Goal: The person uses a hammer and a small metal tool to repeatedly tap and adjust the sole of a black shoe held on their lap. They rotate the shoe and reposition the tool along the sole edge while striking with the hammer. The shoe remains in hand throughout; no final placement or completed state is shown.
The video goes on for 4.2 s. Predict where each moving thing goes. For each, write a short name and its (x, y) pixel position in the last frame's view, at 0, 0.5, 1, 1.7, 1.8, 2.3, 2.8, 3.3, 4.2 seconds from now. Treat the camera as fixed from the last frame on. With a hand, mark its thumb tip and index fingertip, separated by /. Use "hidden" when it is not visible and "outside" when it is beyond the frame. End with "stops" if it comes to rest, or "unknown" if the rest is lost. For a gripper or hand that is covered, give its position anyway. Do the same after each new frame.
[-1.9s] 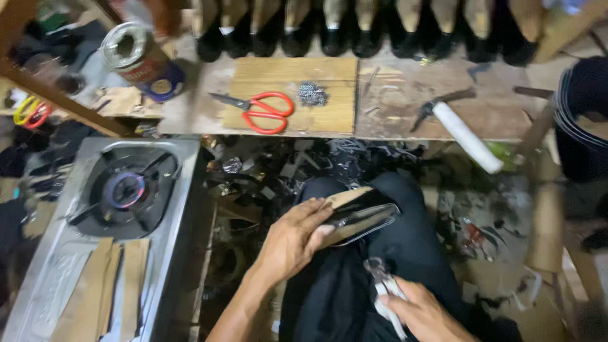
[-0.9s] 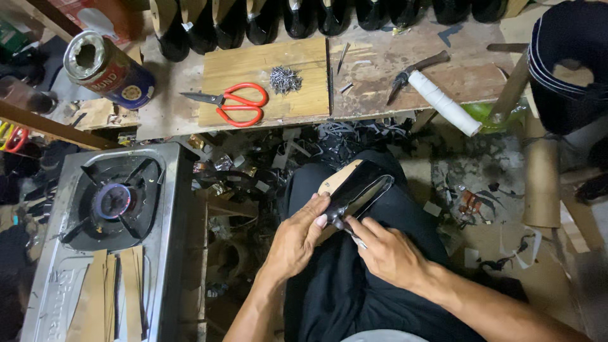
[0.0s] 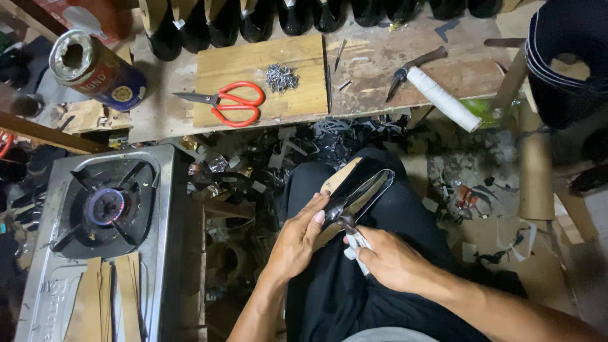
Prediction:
metal pincers with white-wrapped handles: (355, 241) (348, 231) (361, 229) (373, 230) (373, 227) (360, 220) (366, 218) (375, 213) (392, 198)
left hand: (321, 215)/(326, 198) (327, 213)/(329, 192) (333, 225)/(335, 195) (337, 220)/(340, 192) (337, 225)/(342, 192) (331, 210)/(337, 186) (343, 204)/(345, 181) (350, 199)/(347, 175) (357, 193)/(353, 171)
right hand: (359, 250)/(347, 235) (369, 247)/(352, 213) (371, 244)/(355, 223) (374, 237)/(366, 225) (378, 236)/(369, 223) (366, 232)/(361, 205) (381, 228)/(373, 202) (382, 224)/(378, 205) (399, 211)/(394, 186)

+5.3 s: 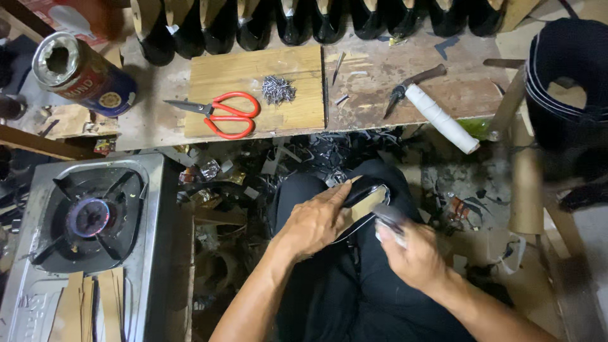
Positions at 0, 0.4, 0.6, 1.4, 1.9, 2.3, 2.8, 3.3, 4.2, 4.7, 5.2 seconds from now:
black shoe on a wooden last: (350, 207) (343, 214) (341, 219) (343, 215) (341, 215) (339, 215) (339, 214) (335, 220) (344, 226) (339, 189) (339, 209)
metal pincers with white-wrapped handles: (390, 228) (361, 265) (351, 262) (365, 260) (365, 252) (361, 240) (353, 252) (353, 258) (374, 272) (392, 252) (350, 253)
left hand: (348, 212)/(346, 181) (306, 240)/(309, 217) (313, 252)/(313, 226) (326, 236)/(326, 211) (321, 240)/(322, 206) (322, 245)/(321, 205) (321, 250)/(320, 204) (318, 254)/(322, 202) (386, 219)/(378, 188) (332, 205)/(304, 172) (315, 241)/(320, 212)
right hand: (376, 226)/(382, 221) (362, 265)/(358, 267) (358, 275)/(351, 259) (364, 266)/(365, 254) (357, 253)/(371, 254) (357, 250)/(367, 249) (347, 254)/(358, 253) (353, 265)/(367, 265) (367, 278)/(368, 268) (387, 257)/(377, 250) (353, 261)/(347, 243)

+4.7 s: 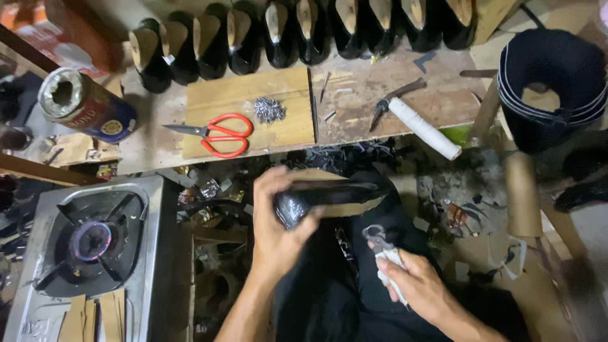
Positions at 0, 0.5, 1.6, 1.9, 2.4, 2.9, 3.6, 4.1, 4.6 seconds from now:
black shoe on a wooden last: (328, 198) (332, 218) (338, 220) (338, 217) (340, 215) (345, 211) (347, 206) (345, 207) (340, 210)
metal pincers with white-wrapped handles: (387, 258) (345, 262) (365, 255) (375, 238) (368, 254) (380, 236) (387, 231) (377, 220) (381, 207)
left hand: (322, 213)/(293, 183) (310, 251)/(313, 222) (325, 243)/(328, 213) (327, 241)/(330, 210) (335, 234)/(334, 201) (345, 222)/(341, 192) (343, 218)/(341, 179) (341, 220)/(339, 181) (301, 231)/(299, 207)
right hand: (382, 264)/(372, 258) (348, 270)/(342, 251) (365, 261)/(359, 249) (386, 252)/(367, 219) (364, 255)/(359, 247) (384, 246)/(380, 223) (378, 237)/(384, 233) (375, 229)/(385, 231) (378, 214)/(386, 217)

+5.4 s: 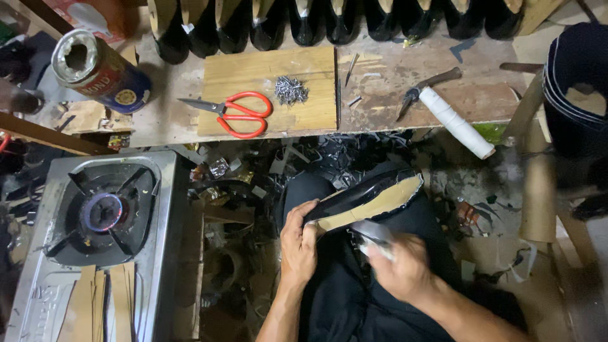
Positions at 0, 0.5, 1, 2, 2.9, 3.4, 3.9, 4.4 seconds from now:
black shoe on a wooden last: (359, 202) (357, 200) (354, 202) (345, 242) (96, 187) (229, 227) (366, 279) (381, 289)
metal pincers with white-wrapped handles: (377, 243) (368, 232) (398, 212) (399, 267) (142, 175) (284, 215) (415, 266) (402, 248)
left hand: (307, 225)/(314, 204) (307, 222)/(312, 203) (306, 223)/(311, 204) (292, 224)/(281, 187) (298, 213)/(296, 205) (201, 253)/(193, 214) (365, 252)/(340, 205) (386, 254)/(368, 210)
right hand: (364, 243)/(372, 242) (363, 236)/(371, 235) (398, 219)/(404, 226) (409, 289)/(364, 266) (146, 214)/(140, 160) (284, 234)/(262, 228) (417, 290)/(404, 276) (433, 264)/(402, 225)

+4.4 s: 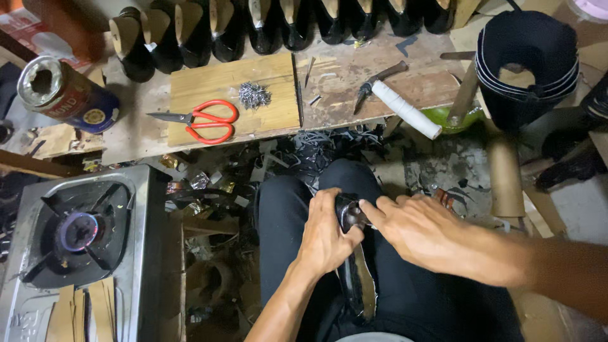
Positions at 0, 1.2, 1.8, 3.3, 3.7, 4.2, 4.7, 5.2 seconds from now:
black shoe on a wooden last: (354, 258) (355, 260) (355, 262) (364, 273) (358, 275) (350, 266) (346, 265) (297, 217)
metal pincers with white-wrapped handles: (369, 219) (373, 221) (377, 241) (380, 248) (389, 257) (386, 240) (361, 245) (325, 223)
left hand: (356, 227)/(336, 189) (358, 226)/(349, 191) (354, 224)/(346, 198) (359, 226)/(357, 211) (352, 226)/(350, 213) (321, 203)/(337, 210) (316, 199)/(331, 208) (286, 214)/(283, 193)
right hand: (396, 228)/(366, 198) (400, 246)/(377, 207) (381, 249)/(375, 229) (380, 264)/(380, 232) (383, 265)/(380, 254) (389, 253)/(385, 237) (367, 254)/(372, 255) (325, 233)/(328, 240)

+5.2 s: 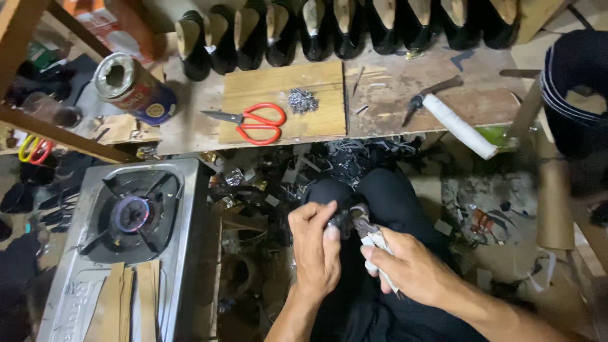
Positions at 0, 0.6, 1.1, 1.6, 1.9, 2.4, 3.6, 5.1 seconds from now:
black shoe on a wooden last: (342, 233) (339, 224) (342, 231) (339, 230) (347, 225) (365, 214) (361, 206) (364, 206)
metal pincers with white-wrapped handles: (373, 243) (351, 265) (355, 278) (346, 282) (408, 323) (374, 292) stops
hammer with white-wrapped handle: (451, 121) (451, 121) (451, 121) (451, 121) (451, 121) (451, 121) (437, 215) (386, 252)
left hand: (331, 228)/(330, 206) (323, 230)/(317, 207) (325, 238)/(321, 217) (317, 243)/(315, 219) (296, 237)/(303, 220) (335, 246)/(323, 209) (337, 234)/(310, 196) (335, 232)/(314, 197)
right hand: (367, 251)/(368, 258) (349, 254)/(342, 219) (351, 268)/(344, 232) (348, 273)/(342, 242) (431, 326)/(406, 293) (412, 290)/(400, 262) (395, 220)/(397, 208) (353, 252)/(353, 216)

